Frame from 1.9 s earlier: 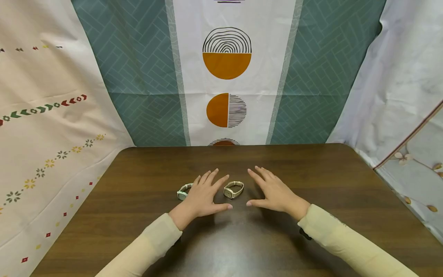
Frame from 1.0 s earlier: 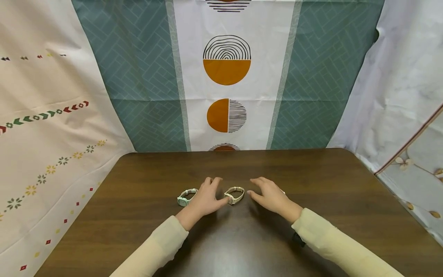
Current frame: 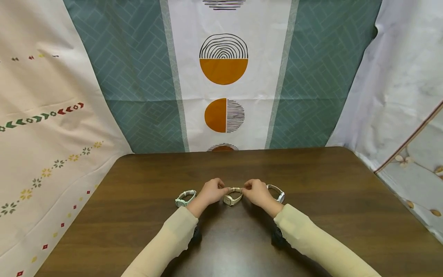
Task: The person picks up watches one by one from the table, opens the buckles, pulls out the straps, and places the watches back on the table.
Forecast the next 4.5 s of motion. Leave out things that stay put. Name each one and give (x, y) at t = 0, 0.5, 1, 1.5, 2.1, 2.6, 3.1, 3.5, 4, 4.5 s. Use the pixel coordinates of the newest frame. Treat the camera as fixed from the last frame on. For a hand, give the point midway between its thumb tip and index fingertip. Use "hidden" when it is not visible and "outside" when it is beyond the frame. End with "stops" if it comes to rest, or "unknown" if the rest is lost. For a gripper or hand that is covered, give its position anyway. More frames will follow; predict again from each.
left hand: (225, 189) (228, 192) (227, 192) (228, 191) (229, 193) (230, 193) (237, 195) stops

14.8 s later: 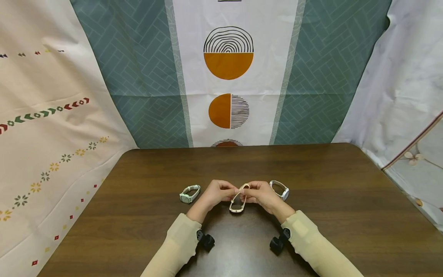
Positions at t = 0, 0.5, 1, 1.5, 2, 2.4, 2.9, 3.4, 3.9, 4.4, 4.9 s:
right hand: (239, 192) (239, 191) (243, 184) (241, 189) (241, 186) (242, 185) (242, 184) (242, 184) stops

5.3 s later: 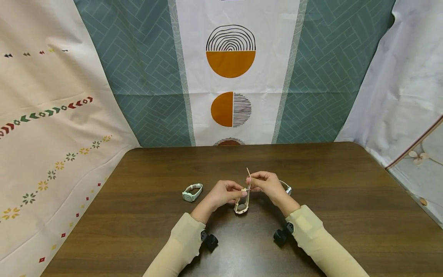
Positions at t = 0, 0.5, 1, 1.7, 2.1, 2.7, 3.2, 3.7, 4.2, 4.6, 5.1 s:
left hand: (243, 194) (244, 189) (244, 191) (244, 189) (243, 187) (242, 186) (243, 187) (242, 189) (241, 188) (240, 186) (238, 185)
right hand: (246, 180) (245, 180) (245, 180) (246, 178) (247, 176) (248, 175) (247, 176) (246, 178) (245, 178) (245, 179) (240, 192)

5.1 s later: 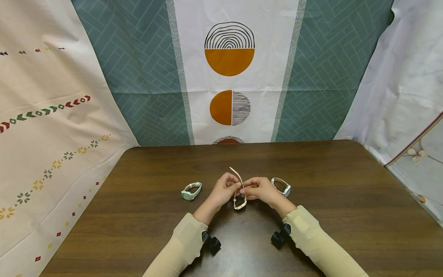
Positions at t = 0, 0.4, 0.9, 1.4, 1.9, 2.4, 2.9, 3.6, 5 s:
left hand: (238, 184) (236, 183) (236, 182) (235, 181) (234, 180) (231, 178) (229, 177) (225, 175) (221, 172)

